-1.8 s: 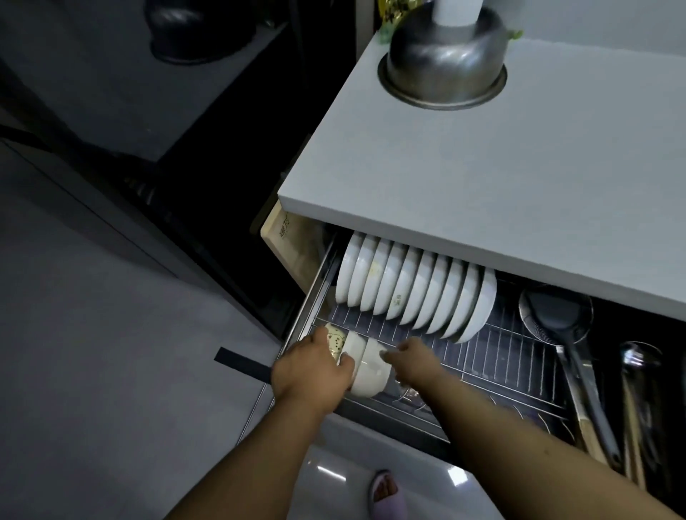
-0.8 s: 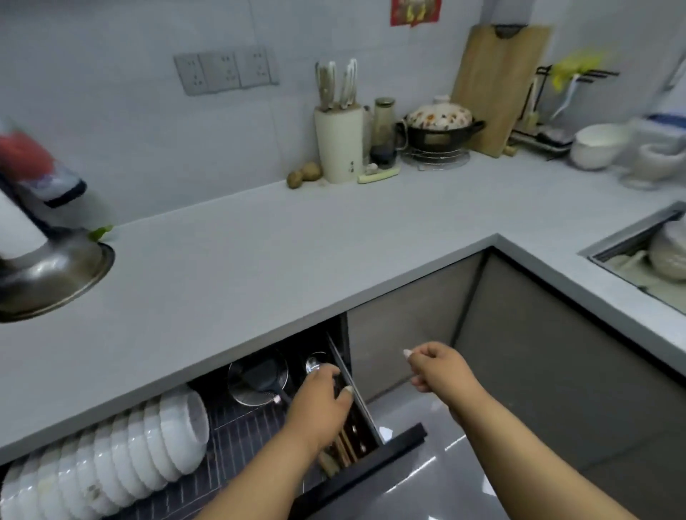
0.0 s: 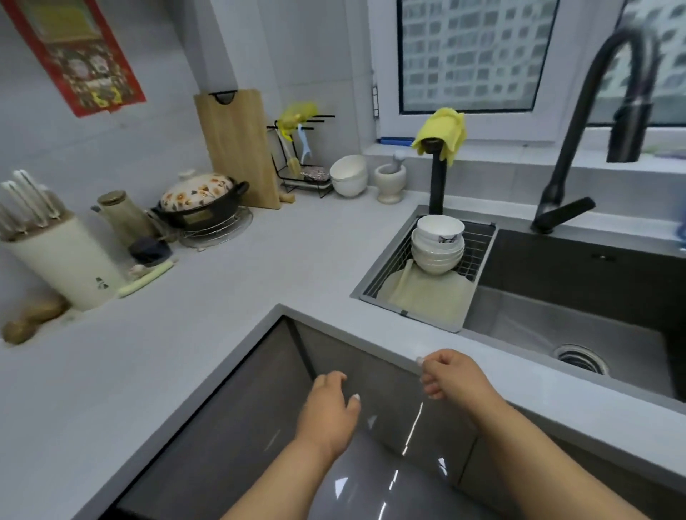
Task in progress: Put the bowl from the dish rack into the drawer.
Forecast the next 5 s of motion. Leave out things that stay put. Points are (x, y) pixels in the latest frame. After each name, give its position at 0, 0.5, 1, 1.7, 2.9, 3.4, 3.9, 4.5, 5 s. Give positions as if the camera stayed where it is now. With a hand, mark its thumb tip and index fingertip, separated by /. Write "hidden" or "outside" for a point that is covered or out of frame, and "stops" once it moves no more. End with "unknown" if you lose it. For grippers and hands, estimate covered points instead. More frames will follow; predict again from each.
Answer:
white bowl with cartoon print: (439, 228) (439, 228) (435, 222) (422, 213) (291, 401) outside outside outside outside
left hand: (355, 389)/(345, 371) (381, 298)/(375, 280) (390, 289)/(381, 271) (386, 273)/(383, 256) (262, 420)/(281, 417) outside unknown
right hand: (418, 360)/(423, 371) (444, 290)/(446, 295) (434, 240)/(438, 232) (421, 233)/(428, 235) (319, 387)/(317, 390) outside outside outside outside

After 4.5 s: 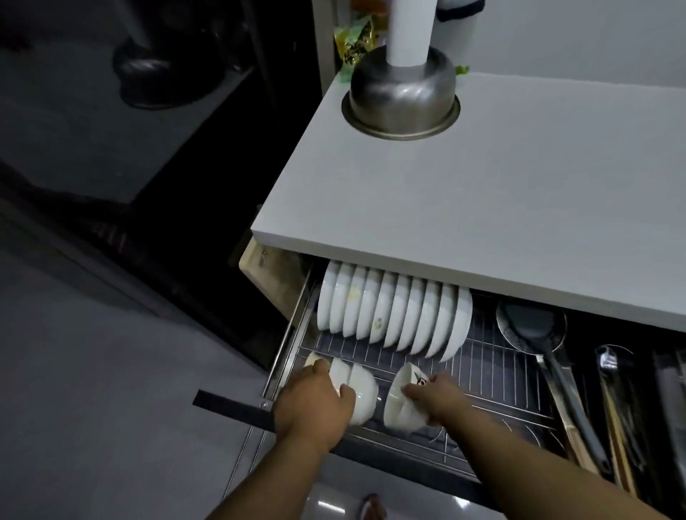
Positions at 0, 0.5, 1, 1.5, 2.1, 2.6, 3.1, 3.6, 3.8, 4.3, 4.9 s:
white bowl with cartoon print: (405, 398) (384, 400) (380, 399) (390, 395) stops
left hand: (344, 377)/(328, 364) (345, 381)/(325, 372) (344, 380)/(325, 373) (374, 386)/(361, 380) outside outside outside outside outside outside outside
right hand: (400, 390)/(422, 388) (372, 395)/(397, 387) (371, 397)/(394, 388) (467, 391)/(477, 398) outside unknown

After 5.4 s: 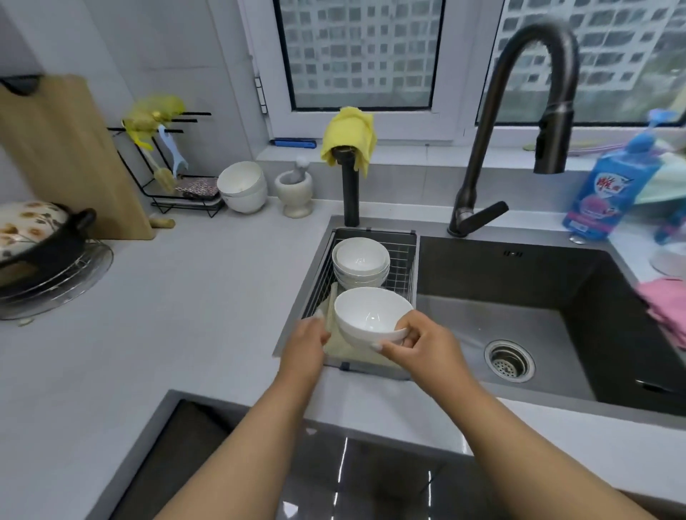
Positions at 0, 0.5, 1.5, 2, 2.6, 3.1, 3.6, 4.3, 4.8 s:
small white bowl: (372, 316) (372, 411) outside hidden hidden hidden hidden hidden hidden
left hand: (318, 312)/(330, 316) (345, 426)/(351, 422) unknown
right hand: (372, 345)/(397, 340) (409, 420)/(417, 383) outside unknown

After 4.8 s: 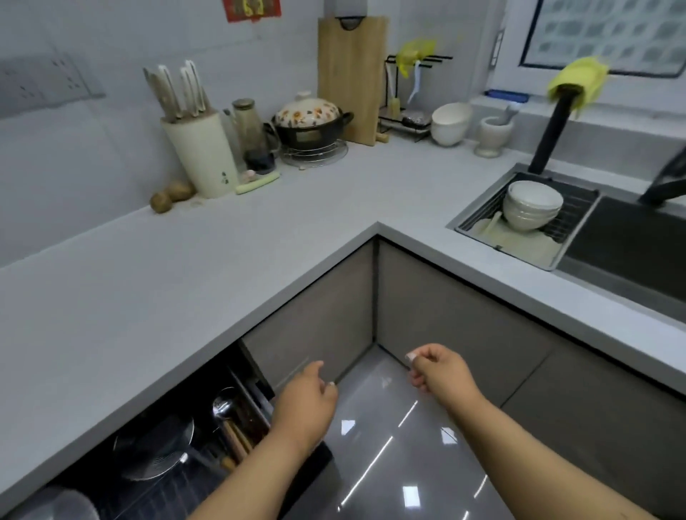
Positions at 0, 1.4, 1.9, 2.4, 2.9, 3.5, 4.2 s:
small white bowl: (534, 196) (534, 196) (533, 191) (534, 171) (457, 192) (333, 264) (145, 504)
left hand: (329, 375)/(322, 353) (468, 223)/(465, 209) (470, 234)/(462, 222) (468, 222)/(466, 203) (433, 183)/(440, 197) (310, 272)/(319, 268) outside
right hand: (414, 360)/(411, 364) (534, 204)/(532, 206) (528, 201)/(525, 209) (537, 171)/(534, 178) (468, 207)/(477, 200) (351, 247)/(346, 257) (163, 475)/(164, 477)

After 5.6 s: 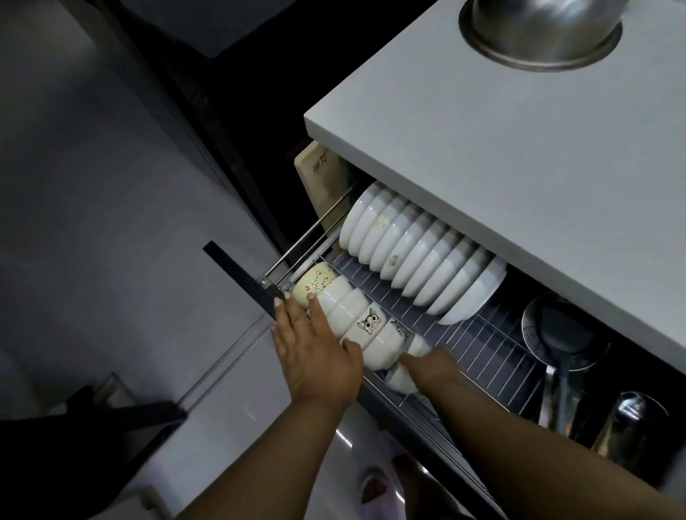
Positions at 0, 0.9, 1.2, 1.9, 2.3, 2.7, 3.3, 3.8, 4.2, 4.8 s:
left hand: (346, 337)/(308, 294) (346, 340)/(315, 302) (409, 355)/(388, 323) outside/(683, 497) outside unknown
right hand: (400, 355)/(425, 354) (424, 354)/(434, 370) (534, 386)/(541, 404) outside unknown

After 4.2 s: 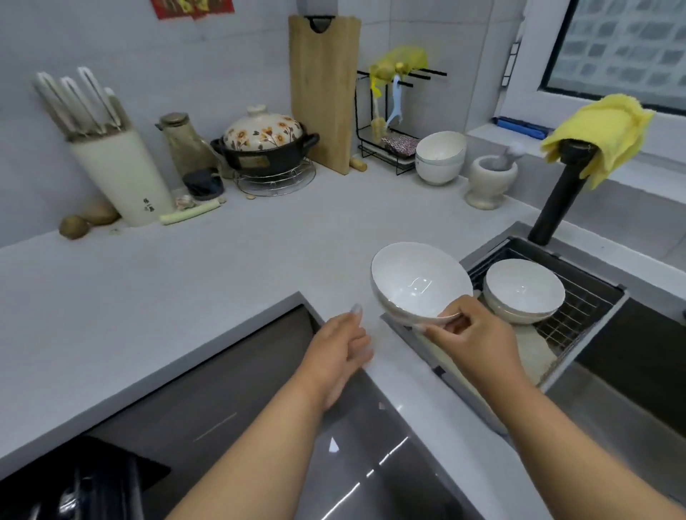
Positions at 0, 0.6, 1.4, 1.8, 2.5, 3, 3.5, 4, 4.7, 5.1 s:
larger white bowl: (421, 283) (65, 468) outside outside outside outside outside outside hidden hidden
left hand: (363, 308)/(366, 321) (44, 481)/(73, 465) outside outside outside outside outside outside (230, 414)/(215, 383) (413, 347)/(383, 307)
right hand: (416, 326)/(449, 330) (96, 460)/(150, 413) outside outside outside outside outside outside (313, 374)/(311, 381) (475, 322)/(474, 322)

